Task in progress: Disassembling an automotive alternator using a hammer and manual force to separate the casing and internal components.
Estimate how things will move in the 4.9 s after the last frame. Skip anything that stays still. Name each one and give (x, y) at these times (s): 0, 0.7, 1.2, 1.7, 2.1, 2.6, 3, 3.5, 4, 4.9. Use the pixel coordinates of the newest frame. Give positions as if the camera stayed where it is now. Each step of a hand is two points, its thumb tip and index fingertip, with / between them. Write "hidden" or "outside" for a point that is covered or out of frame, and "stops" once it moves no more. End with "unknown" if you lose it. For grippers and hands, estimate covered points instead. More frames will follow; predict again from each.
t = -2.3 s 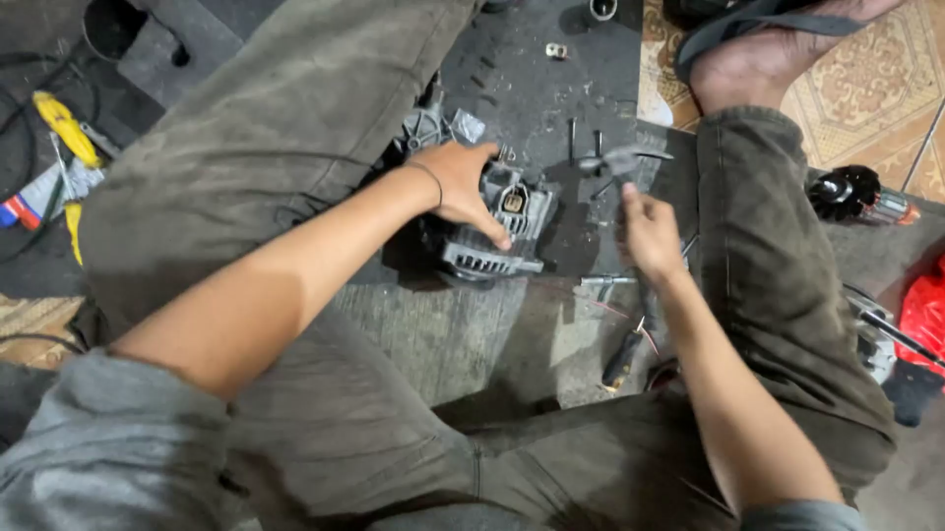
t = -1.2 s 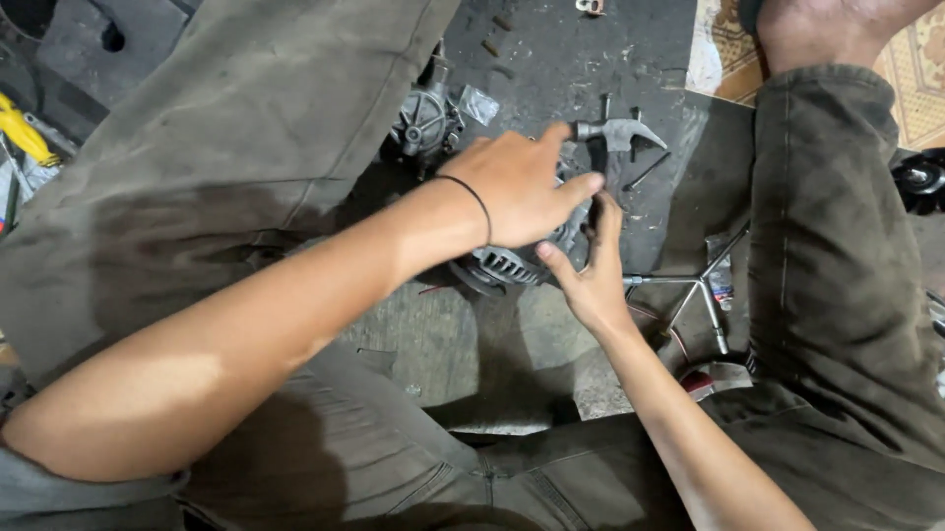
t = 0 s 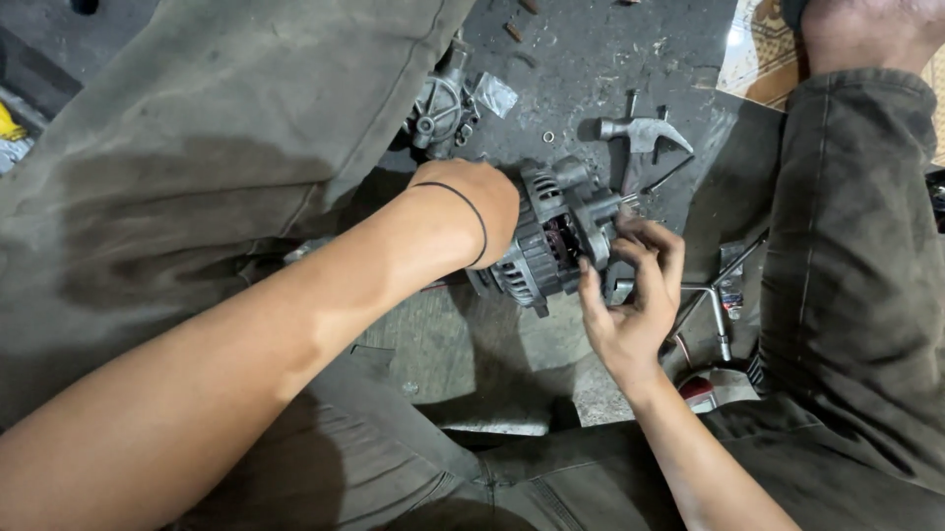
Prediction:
gray metal alternator: (542, 236) (557, 229) (552, 224) (551, 224) (548, 224) (552, 222) (564, 220) (564, 219) (561, 214) (558, 199)
left hand: (488, 223)/(470, 229) (530, 271)/(516, 165) (514, 272)/(513, 156) (511, 275)/(516, 155) (510, 277)/(516, 152) (517, 276)/(518, 148) (538, 270)/(525, 145) (541, 271)/(527, 143) (549, 262)/(525, 138) (551, 251)/(537, 126)
right hand: (582, 257)/(608, 247) (606, 248)/(631, 251) (575, 260)/(611, 255) (573, 256)/(609, 257) (573, 253)/(610, 254) (576, 256)/(608, 250) (596, 250)/(622, 243) (595, 248)/(621, 235) (602, 225)/(621, 216) (660, 199)/(634, 198)

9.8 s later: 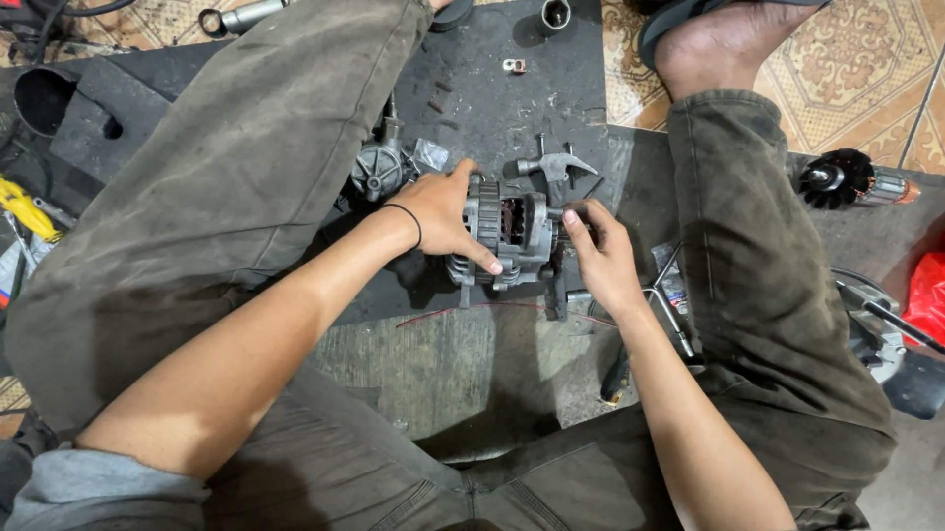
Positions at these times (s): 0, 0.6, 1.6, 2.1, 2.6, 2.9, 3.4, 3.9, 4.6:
gray metal alternator: (499, 229) (500, 232) (497, 246) (496, 232) (474, 252) (467, 249) (476, 251) (467, 257) (461, 259)
claw hammer: (555, 198) (555, 198) (555, 198) (555, 198) (555, 198) (555, 198) (562, 216) (595, 213) (658, 254)
left hand: (499, 271)/(472, 174) (482, 277)/(472, 170) (459, 293)/(475, 186) (471, 285)/(482, 167) (446, 282)/(456, 172) (427, 236)/(414, 186) (524, 250)/(459, 185) (520, 259)/(476, 161) (515, 243)/(480, 157)
right hand: (571, 215)/(559, 225) (517, 252)/(540, 191) (499, 295)/(515, 197) (513, 255)/(526, 187) (484, 273)/(525, 243) (448, 298)/(521, 267) (553, 255)/(588, 221) (593, 232)/(595, 228) (685, 259)/(668, 299)

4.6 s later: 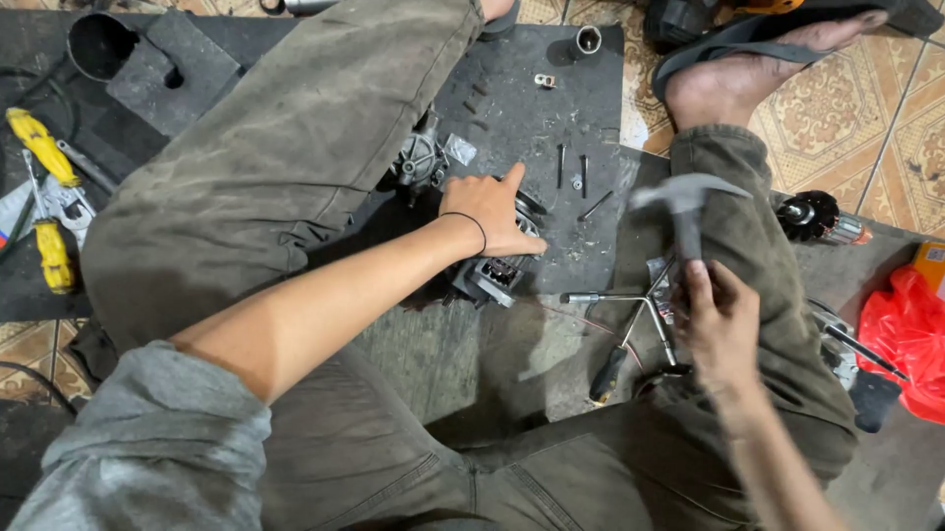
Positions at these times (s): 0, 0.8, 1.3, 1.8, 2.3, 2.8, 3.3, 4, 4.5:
gray metal alternator: (492, 257) (491, 261) (495, 264) (494, 269) (487, 261) (504, 273) (511, 255) (517, 250) (523, 230)
claw hammer: (690, 243) (573, 322) (683, 277) (682, 283) (619, 287) (703, 294) (626, 172) (581, 229) (544, 289)
left hand: (546, 242)/(516, 169) (545, 255)/(517, 175) (554, 254)/(520, 174) (553, 255)/(518, 180) (545, 255)/(516, 177) (581, 240)/(533, 188) (515, 318)/(449, 252) (482, 300)/(493, 199) (511, 179)/(564, 187)
right hand: (696, 263)/(680, 298) (585, 345)/(580, 356) (681, 311)/(659, 312) (677, 314)/(657, 322) (628, 331)/(614, 330) (719, 323)/(701, 346) (607, 204)/(614, 212) (576, 242)/(572, 267) (541, 291)/(511, 332)

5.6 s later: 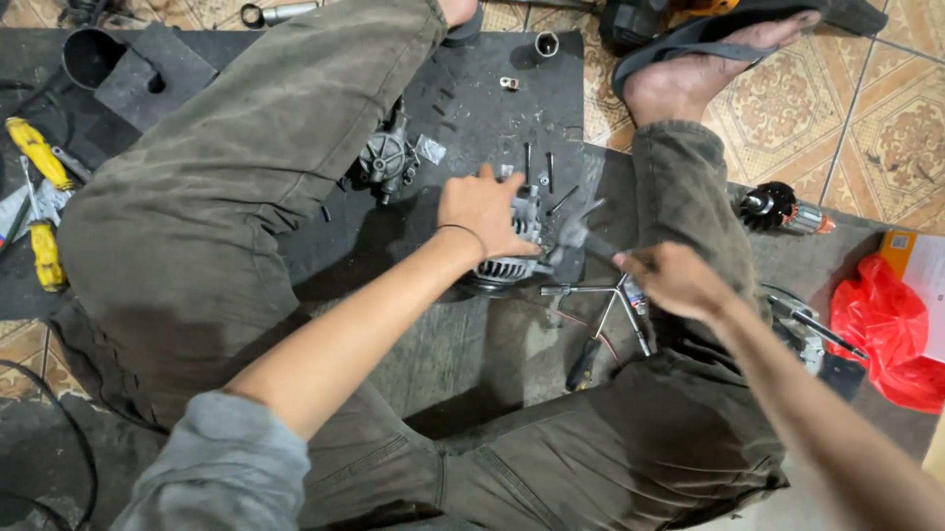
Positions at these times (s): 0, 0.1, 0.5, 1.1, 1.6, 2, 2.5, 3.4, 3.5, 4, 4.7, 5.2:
gray metal alternator: (506, 243) (503, 241) (508, 246) (491, 247) (493, 242) (491, 242) (484, 258) (482, 255) (482, 256) (489, 255) (488, 261) (487, 250)
claw hammer: (600, 248) (646, 203) (685, 204) (628, 254) (575, 279) (649, 229) (588, 293) (621, 225) (583, 225) (563, 223) (556, 233) (553, 229)
left hand: (538, 250)/(513, 184) (532, 254)/(512, 182) (527, 261)/(514, 188) (514, 272)/(507, 199) (504, 277)/(506, 200) (513, 270)/(508, 196) (497, 291)/(514, 216) (489, 286)/(506, 203) (488, 286)/(505, 206) (443, 210)/(423, 210) (443, 235)/(432, 244) (444, 229)/(433, 249)
right hand: (623, 267)/(639, 291) (664, 232)/(677, 269) (709, 235)/(701, 258) (659, 253)/(660, 290) (585, 296)/(594, 325) (656, 273)/(661, 290) (603, 310)/(616, 334) (609, 240)/(606, 265) (565, 237)/(568, 255) (531, 228)/(543, 246) (501, 255)/(538, 250) (511, 242)/(539, 252)

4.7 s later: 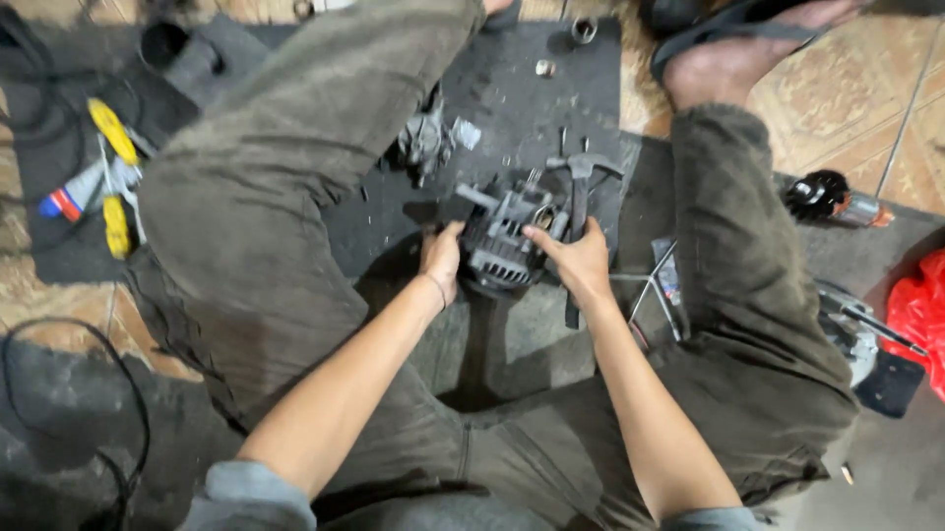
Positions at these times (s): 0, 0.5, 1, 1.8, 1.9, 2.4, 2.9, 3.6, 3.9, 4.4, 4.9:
gray metal alternator: (511, 239) (510, 227) (524, 224) (513, 234) (511, 231) (514, 214) (515, 232) (524, 236) stops
claw hammer: (579, 211) (574, 206) (581, 208) (575, 194) (568, 183) (562, 190) (571, 225) (575, 231) (580, 228) (624, 196) (597, 215)
left hand: (467, 213)/(457, 222) (468, 206)/(457, 228) (478, 205)/(453, 215) (479, 245)/(459, 242) (478, 252)/(456, 244) (493, 254)/(479, 241) (527, 215)/(494, 170) (530, 240)/(527, 177) (512, 249)/(512, 185) (514, 250)/(512, 174) (517, 248)/(515, 176)
right hand: (523, 230)/(560, 228) (533, 219)/(561, 231) (557, 221)/(576, 228) (518, 220)/(565, 214) (505, 216)/(563, 207) (527, 222)/(575, 201) (512, 250)/(569, 243) (522, 261)/(566, 252) (529, 268)/(568, 258) (615, 207)/(627, 210) (463, 303)/(466, 266)

